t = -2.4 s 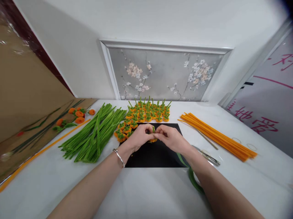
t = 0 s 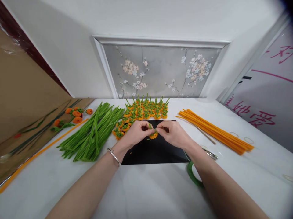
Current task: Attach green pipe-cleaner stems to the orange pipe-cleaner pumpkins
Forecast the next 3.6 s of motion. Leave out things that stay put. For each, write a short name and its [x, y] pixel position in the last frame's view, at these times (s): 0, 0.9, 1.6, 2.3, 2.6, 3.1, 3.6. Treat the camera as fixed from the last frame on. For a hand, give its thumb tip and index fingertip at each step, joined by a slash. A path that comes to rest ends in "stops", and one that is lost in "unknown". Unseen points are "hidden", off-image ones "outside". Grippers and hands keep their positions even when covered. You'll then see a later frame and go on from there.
orange pipe-cleaner pumpkin with green stem: [153, 134] [152, 134] [153, 133] [154, 134] [157, 139] [157, 139] [151, 140]
left hand: [156, 131]/[153, 133] [155, 127]/[150, 133] [155, 125]/[149, 132] [157, 129]/[152, 133] [161, 134]/[157, 137] [159, 135]/[157, 137] [153, 136]/[151, 137]

